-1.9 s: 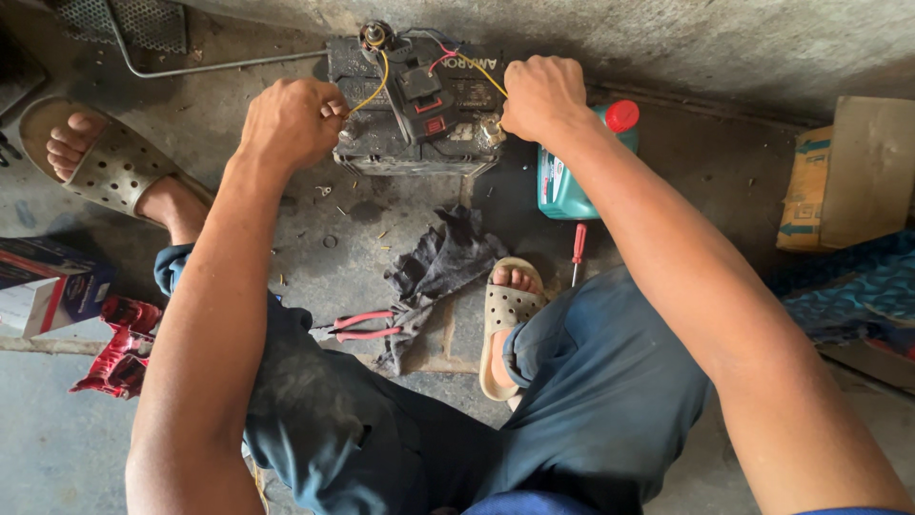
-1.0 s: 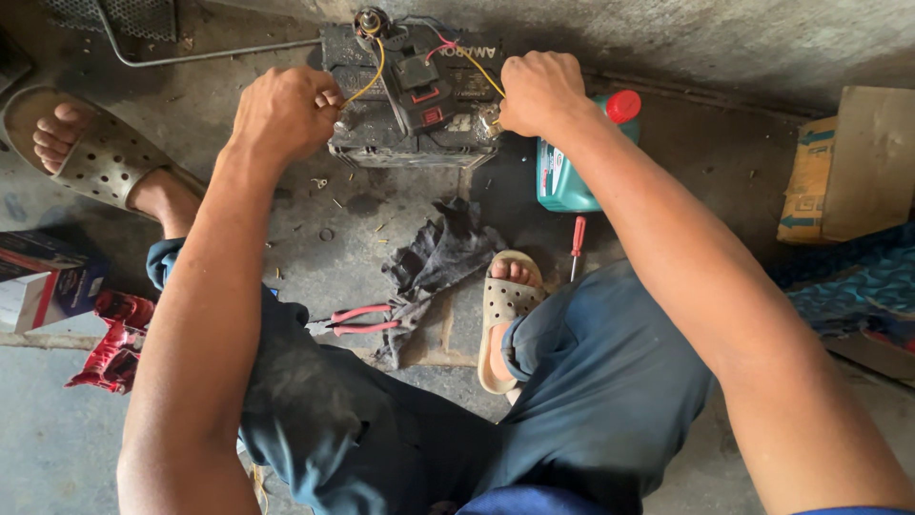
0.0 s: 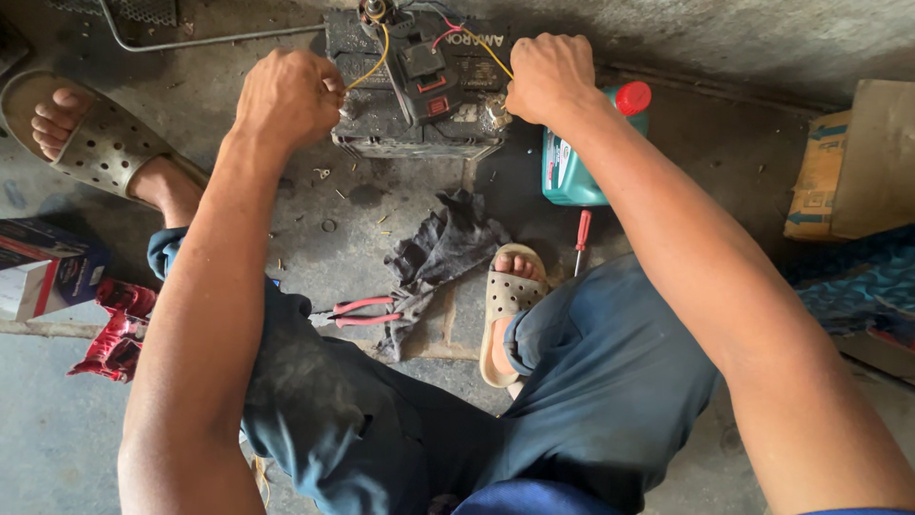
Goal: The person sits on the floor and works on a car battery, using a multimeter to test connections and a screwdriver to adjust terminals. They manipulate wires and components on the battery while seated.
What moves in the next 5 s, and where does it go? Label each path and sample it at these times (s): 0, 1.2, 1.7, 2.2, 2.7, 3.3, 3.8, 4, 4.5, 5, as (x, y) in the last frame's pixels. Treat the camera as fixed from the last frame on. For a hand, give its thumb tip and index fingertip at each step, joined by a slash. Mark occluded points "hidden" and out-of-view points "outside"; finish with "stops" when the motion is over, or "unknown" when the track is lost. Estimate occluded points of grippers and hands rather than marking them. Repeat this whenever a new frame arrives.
right hand: (520, 88)/(532, 70) (522, 89)/(534, 69) (512, 88)/(523, 77) (513, 87)/(524, 76) (512, 87)/(523, 76) (510, 89)/(522, 79) (512, 93)/(526, 81) (519, 97)/(525, 87) (501, 101)/(512, 89) (516, 98)/(526, 77)

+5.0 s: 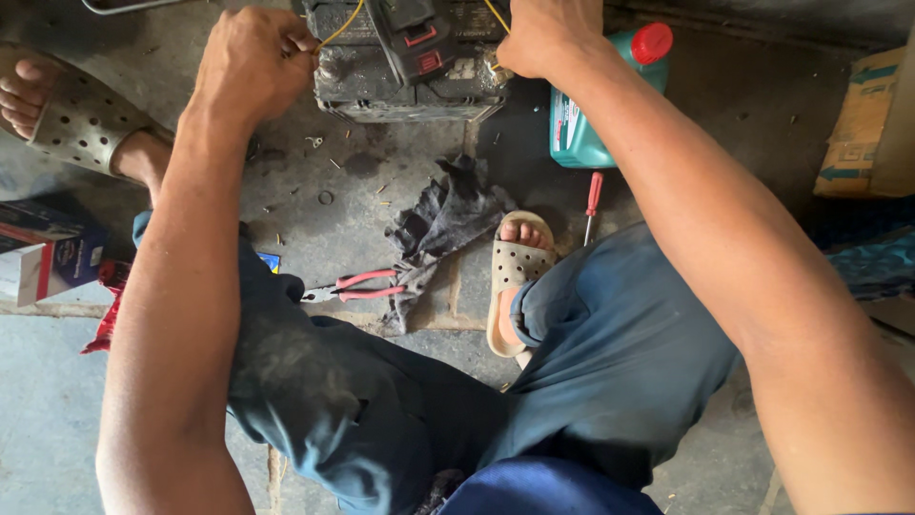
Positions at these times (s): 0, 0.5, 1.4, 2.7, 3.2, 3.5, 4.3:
black handlebar switch with yellow wires and test bulb: (412, 27) (412, 28) (413, 30) (412, 19) (411, 16) (411, 11) (404, 4)
left hand: (304, 53)/(307, 38) (301, 55)/(306, 37) (318, 65)/(322, 54) (329, 74)/(330, 61) (326, 68)/(335, 58) (322, 59)/(324, 52) outside
right hand: (516, 46)/(527, 21) (518, 44)/(524, 20) (490, 55)/(505, 32) (485, 60)/(504, 48) outside outside outside

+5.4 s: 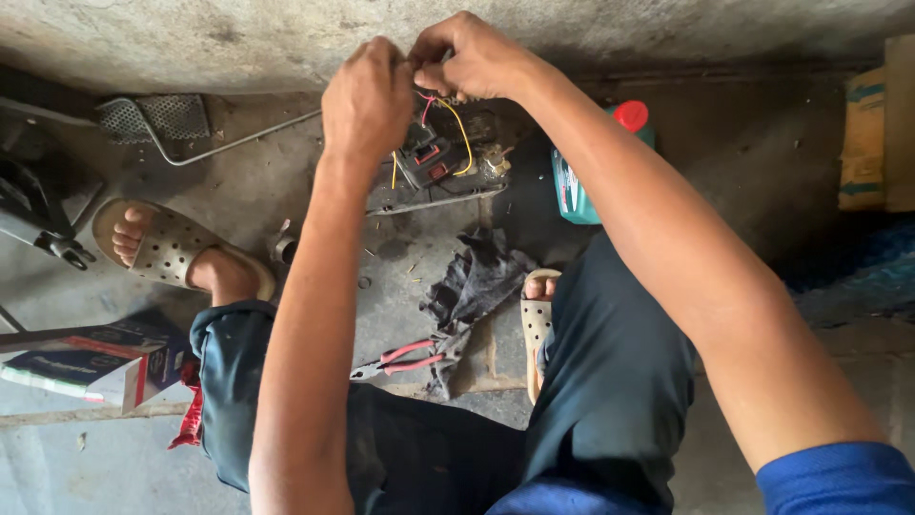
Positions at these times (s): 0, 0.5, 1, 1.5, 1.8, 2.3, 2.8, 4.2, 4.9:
left hand: (402, 67)/(395, 69) (387, 86)/(387, 60) (397, 82)/(394, 77) (426, 58)/(420, 62) (436, 102)/(450, 80) (409, 98)/(409, 82) (413, 108)/(404, 101) (360, 115)/(342, 58) (344, 123)/(345, 75)
right hand: (423, 76)/(415, 73) (418, 76)/(413, 65) (426, 83)/(418, 71) (435, 85)/(430, 78) (454, 94)/(445, 88) (425, 98)/(423, 99) (421, 103)/(420, 92) (413, 109)/(410, 104) (410, 112)/(409, 108)

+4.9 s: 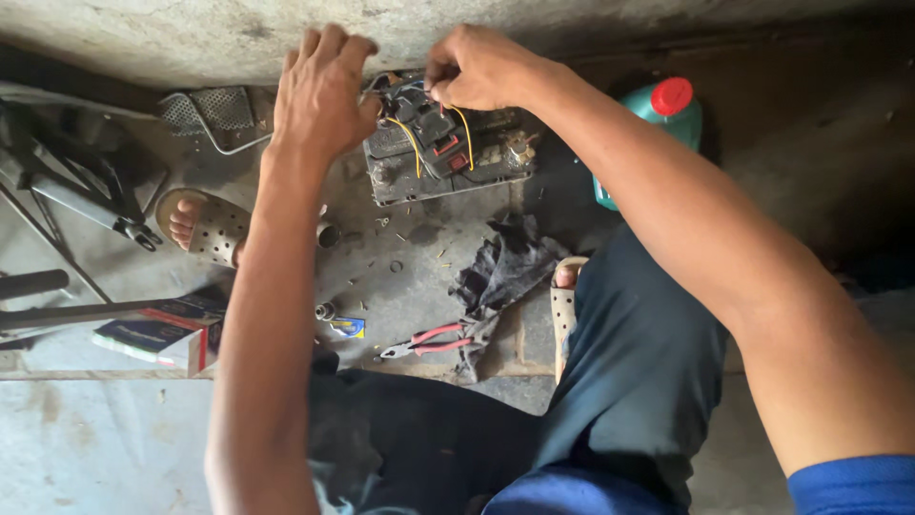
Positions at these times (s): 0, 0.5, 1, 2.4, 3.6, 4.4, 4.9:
black handlebar switch with yellow wires and test bulb: (433, 130) (448, 142) (444, 146) stops
left hand: (374, 108)/(374, 59) (425, 111)/(430, 90) (423, 110)/(426, 101) (417, 97)/(415, 89) (415, 107)/(408, 108) (402, 113)/(403, 96) (404, 110)/(412, 99)

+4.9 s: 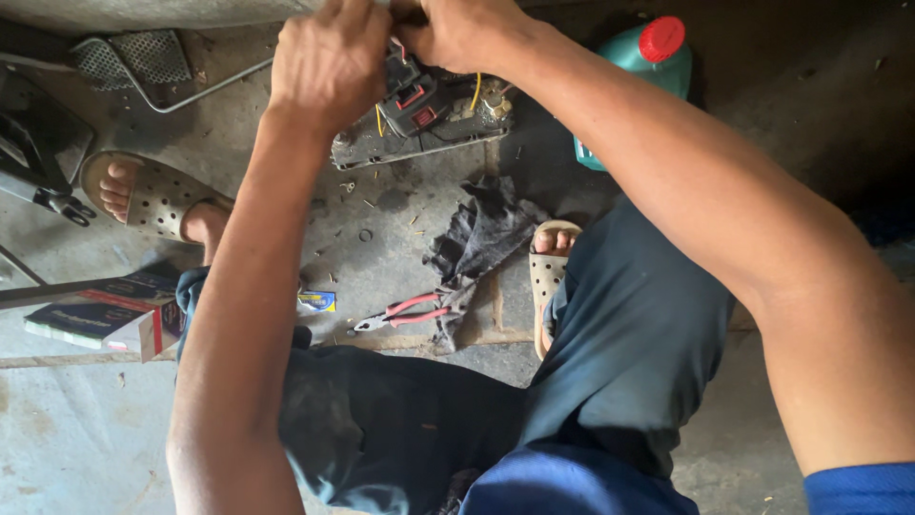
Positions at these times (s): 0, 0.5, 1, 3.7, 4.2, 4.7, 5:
black handlebar switch with yellow wires and test bulb: (409, 94) (405, 89) (402, 80) hidden (407, 29) (411, 45) (412, 45)
left hand: (363, 46)/(372, 32) (381, 26)/(370, 25) (347, 82)/(335, 77) (359, 54)/(361, 44) (336, 82)/(342, 71) (318, 86)/(320, 77) (319, 92)/(321, 78)
right hand: (399, 35)/(393, 26) (400, 41)/(396, 27) (423, 61)/(420, 13) outside (506, 25)/(517, 21) (499, 42)/(513, 31) (509, 46)/(519, 27)

